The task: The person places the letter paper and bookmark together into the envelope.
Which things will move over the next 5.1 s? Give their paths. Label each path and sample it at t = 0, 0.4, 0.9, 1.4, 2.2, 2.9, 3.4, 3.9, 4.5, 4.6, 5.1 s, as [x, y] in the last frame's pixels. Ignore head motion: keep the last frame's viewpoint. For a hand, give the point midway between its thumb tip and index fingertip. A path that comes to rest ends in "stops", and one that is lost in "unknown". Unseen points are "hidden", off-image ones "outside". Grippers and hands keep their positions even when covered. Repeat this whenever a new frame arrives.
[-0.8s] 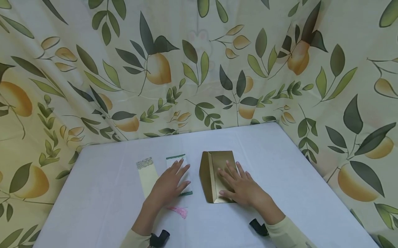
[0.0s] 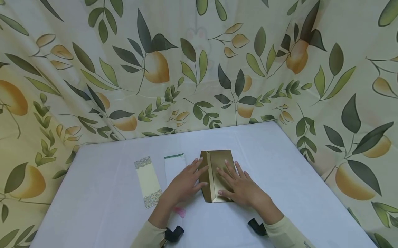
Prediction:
left hand: [215, 174] [218, 176] [216, 179] [215, 182] [214, 182] [214, 183] [214, 183] [214, 183] stops

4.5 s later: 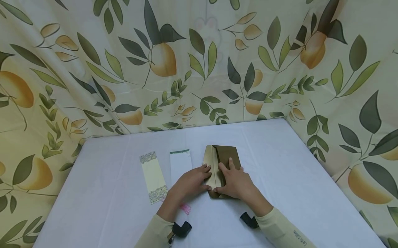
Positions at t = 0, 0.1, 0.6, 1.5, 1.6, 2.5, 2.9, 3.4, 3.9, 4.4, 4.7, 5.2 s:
left hand: [218, 181] [218, 181] [217, 180] [216, 178] [215, 176] [203, 170] [197, 169] [185, 166] [182, 163] [186, 164] [186, 164] [191, 165]

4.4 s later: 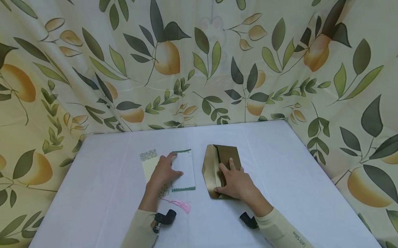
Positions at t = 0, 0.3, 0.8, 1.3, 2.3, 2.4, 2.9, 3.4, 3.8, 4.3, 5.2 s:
white letter paper with green borders: [183, 170] [183, 170] [184, 169] [185, 168] [183, 167] [183, 166] [187, 164] [195, 162] [200, 163] [203, 164] [207, 167]
left hand: [187, 163] [187, 163] [192, 164] [192, 166] [189, 163] [189, 162] [192, 160] [198, 158] [203, 159] [205, 160] [209, 162]

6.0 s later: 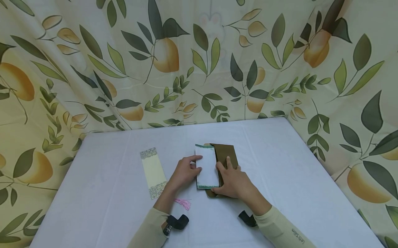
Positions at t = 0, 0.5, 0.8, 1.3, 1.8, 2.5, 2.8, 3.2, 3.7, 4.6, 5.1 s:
left hand: [209, 163] [211, 163] [211, 163] [213, 164] [216, 166] [218, 166] [219, 167] [221, 168] [221, 170] [215, 164] [212, 165]

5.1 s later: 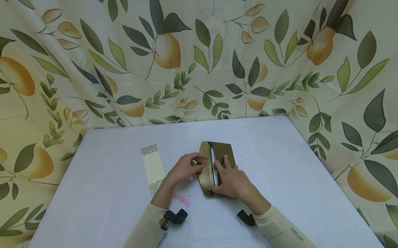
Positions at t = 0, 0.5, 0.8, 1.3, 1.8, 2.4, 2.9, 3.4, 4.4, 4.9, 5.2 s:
left hand: [213, 162] [202, 161] [195, 159] [182, 157] [172, 158] [162, 159] [158, 159] [164, 162] [164, 160] [164, 158] [167, 156]

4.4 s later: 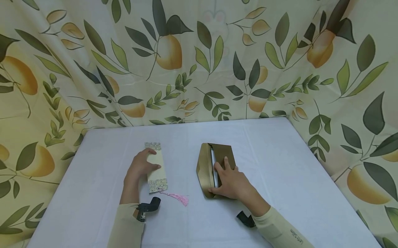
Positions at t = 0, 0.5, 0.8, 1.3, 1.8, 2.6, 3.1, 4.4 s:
cream bookmark with pink tassel: [156, 167] [155, 166] [157, 165] [159, 162] [166, 161] [177, 164] [182, 165] [194, 169]
left hand: [164, 160] [165, 158] [167, 157] [169, 152] [178, 154] [189, 157] [192, 158] [203, 161]

